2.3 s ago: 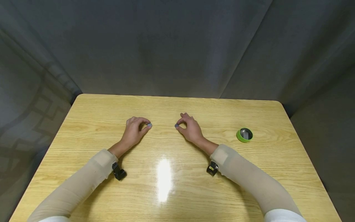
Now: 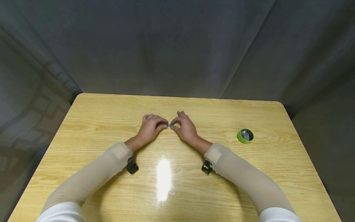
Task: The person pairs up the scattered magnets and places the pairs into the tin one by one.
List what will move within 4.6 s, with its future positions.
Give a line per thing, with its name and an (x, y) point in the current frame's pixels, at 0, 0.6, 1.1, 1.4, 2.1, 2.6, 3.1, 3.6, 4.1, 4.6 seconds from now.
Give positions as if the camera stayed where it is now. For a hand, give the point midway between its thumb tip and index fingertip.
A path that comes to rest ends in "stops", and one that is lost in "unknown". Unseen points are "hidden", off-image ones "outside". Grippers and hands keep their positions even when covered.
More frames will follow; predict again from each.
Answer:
right hand: (173, 126) (173, 126) (172, 126) (172, 126) (173, 126) (174, 126) (174, 124) (175, 119) (187, 117) (199, 120)

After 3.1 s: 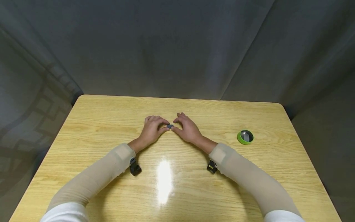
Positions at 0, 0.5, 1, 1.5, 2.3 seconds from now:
right hand: (174, 125) (175, 120) (187, 119) (199, 121) (220, 122)

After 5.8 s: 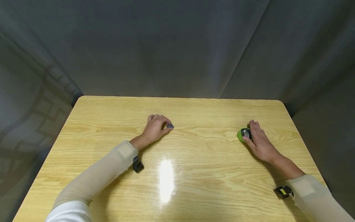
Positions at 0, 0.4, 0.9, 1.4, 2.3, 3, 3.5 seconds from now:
small dark round magnet: (169, 126) (168, 125) (169, 123) (173, 121) (180, 121) (190, 120) (198, 119)
small dark round magnet: (172, 126) (171, 125) (173, 124) (176, 122) (183, 122) (193, 121) (201, 119)
left hand: (173, 127) (172, 126) (174, 124) (178, 123) (186, 123) (196, 122) (203, 121)

